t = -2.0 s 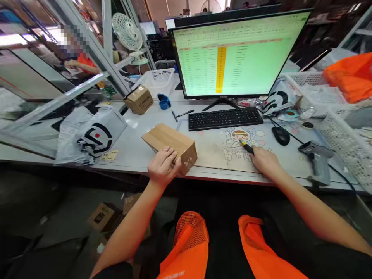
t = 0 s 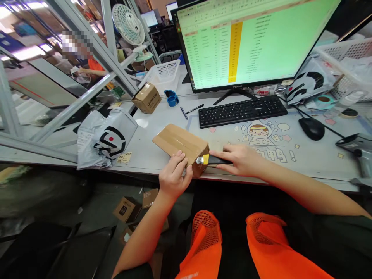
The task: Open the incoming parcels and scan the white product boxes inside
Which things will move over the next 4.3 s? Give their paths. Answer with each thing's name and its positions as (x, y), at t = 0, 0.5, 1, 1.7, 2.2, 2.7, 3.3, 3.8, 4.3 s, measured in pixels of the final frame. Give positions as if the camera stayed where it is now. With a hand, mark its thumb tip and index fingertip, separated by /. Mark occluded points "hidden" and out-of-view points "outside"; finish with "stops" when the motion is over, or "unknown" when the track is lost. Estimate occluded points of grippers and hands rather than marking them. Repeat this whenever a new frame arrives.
brown cardboard shipping box: (181, 146) (162, 151) (199, 143) (206, 141) (236, 149) (231, 150) (235, 152) (234, 148) (240, 153)
yellow and black utility knife: (214, 160) (269, 156) (248, 178) (271, 138) (247, 156) (239, 148) (284, 138) (333, 156) (333, 156)
white product box: hidden hidden hidden hidden hidden hidden hidden (238, 145) (244, 152)
left hand: (189, 164)/(190, 160) (142, 168)/(138, 159) (166, 128)/(174, 128) (209, 157)/(206, 146) (224, 166)/(218, 157) (223, 163)/(218, 154) (241, 141)/(245, 123) (229, 115)/(231, 113) (238, 167)/(236, 159)
right hand: (217, 166)/(210, 153) (267, 161)/(264, 150) (248, 183)/(240, 165) (267, 145)/(265, 131) (254, 160)/(244, 150) (243, 151)/(241, 149) (278, 138)/(276, 131) (268, 153)/(272, 147) (259, 144)/(266, 140)

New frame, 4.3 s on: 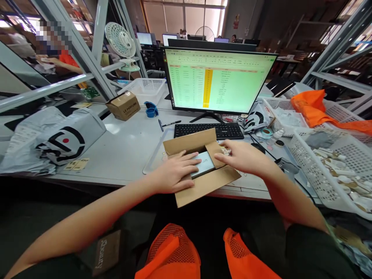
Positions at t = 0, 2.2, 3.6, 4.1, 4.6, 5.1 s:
white product box: (202, 164) (192, 159) (157, 170) (146, 155) stops
grey barcode scanner: (287, 166) (287, 166) (264, 197) (276, 180) (284, 169) (284, 169)
left hand: (195, 176)/(196, 170) (180, 169)/(189, 167) (162, 172)/(173, 170) (152, 171)/(132, 164) stops

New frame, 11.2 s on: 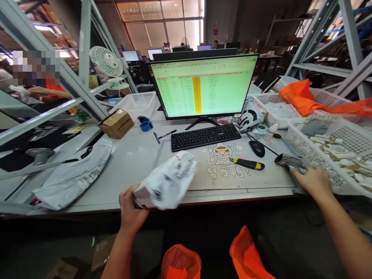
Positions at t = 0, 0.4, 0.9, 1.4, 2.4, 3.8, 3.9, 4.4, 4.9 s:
yellow and black utility knife: (248, 164) (248, 164) (237, 161) (243, 167) (193, 196) (233, 158) (232, 159) (237, 160) (214, 176)
white mailer parcel with black and red logo: (166, 183) (178, 182) (181, 185) (187, 178) (194, 174) (194, 176) (195, 177) (195, 177) (189, 179)
left hand: (150, 198)/(141, 188) (163, 199)/(163, 186) (165, 200)/(159, 182) (170, 195)/(162, 176) (179, 189)/(180, 184) (187, 178)/(189, 177) (188, 178)/(189, 176) (192, 180)/(184, 183) (176, 176)/(175, 185)
right hand: (286, 164)/(294, 163) (221, 143)/(224, 136) (232, 160)/(235, 151) (243, 168)/(242, 159) (202, 190)/(198, 180) (233, 157)/(233, 153) (229, 157)/(229, 152) (239, 161)/(243, 157) (221, 175)/(220, 163)

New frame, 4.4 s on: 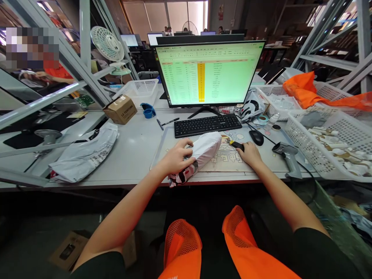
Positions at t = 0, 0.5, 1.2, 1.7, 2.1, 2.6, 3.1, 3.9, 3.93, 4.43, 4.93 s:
yellow and black utility knife: (237, 145) (218, 151) (211, 163) (205, 165) (205, 159) (267, 109) (251, 146) stops
white mailer parcel with black and red logo: (198, 156) (193, 157) (197, 154) (194, 155) (198, 154) (192, 156) (197, 154) (199, 158) (198, 162) (206, 163) (207, 164)
left hand: (195, 158)/(188, 161) (182, 153)/(180, 162) (192, 165)/(189, 166) (187, 164)/(187, 165) (188, 166)/(189, 167) (177, 165)/(178, 168) (191, 159)/(195, 148) (193, 172)/(189, 171) (193, 175)/(188, 174) (184, 161)/(175, 169) (200, 159)/(199, 160)
right hand: (238, 148)/(242, 144) (221, 155)/(221, 145) (214, 168)/(211, 158) (209, 170)/(208, 160) (209, 163)/(207, 154) (254, 119)/(259, 115) (225, 146)/(223, 141) (194, 173)/(196, 168) (194, 176)/(198, 170) (211, 167)/(216, 167) (213, 168)/(212, 171)

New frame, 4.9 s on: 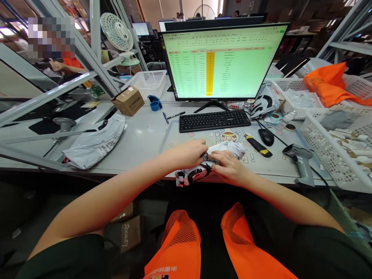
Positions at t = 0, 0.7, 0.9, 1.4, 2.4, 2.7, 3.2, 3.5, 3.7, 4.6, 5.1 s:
yellow and black utility knife: (258, 146) (258, 146) (258, 146) (258, 146) (258, 146) (258, 146) (258, 146) (258, 146) (258, 146) (258, 146) (253, 140)
white mailer parcel with black and red logo: (209, 163) (221, 164) (226, 165) (218, 162) (197, 178) (204, 168) (210, 197) (205, 206) (200, 186) (200, 167) (205, 163)
right hand: (215, 168)/(213, 170) (293, 157)/(283, 155) outside (231, 182)/(225, 171) (215, 189)/(226, 183) (198, 179)/(199, 175) (214, 225)/(234, 223) (229, 227)/(247, 231) (221, 199)/(234, 202) (220, 158)/(218, 155) (254, 146)/(255, 139)

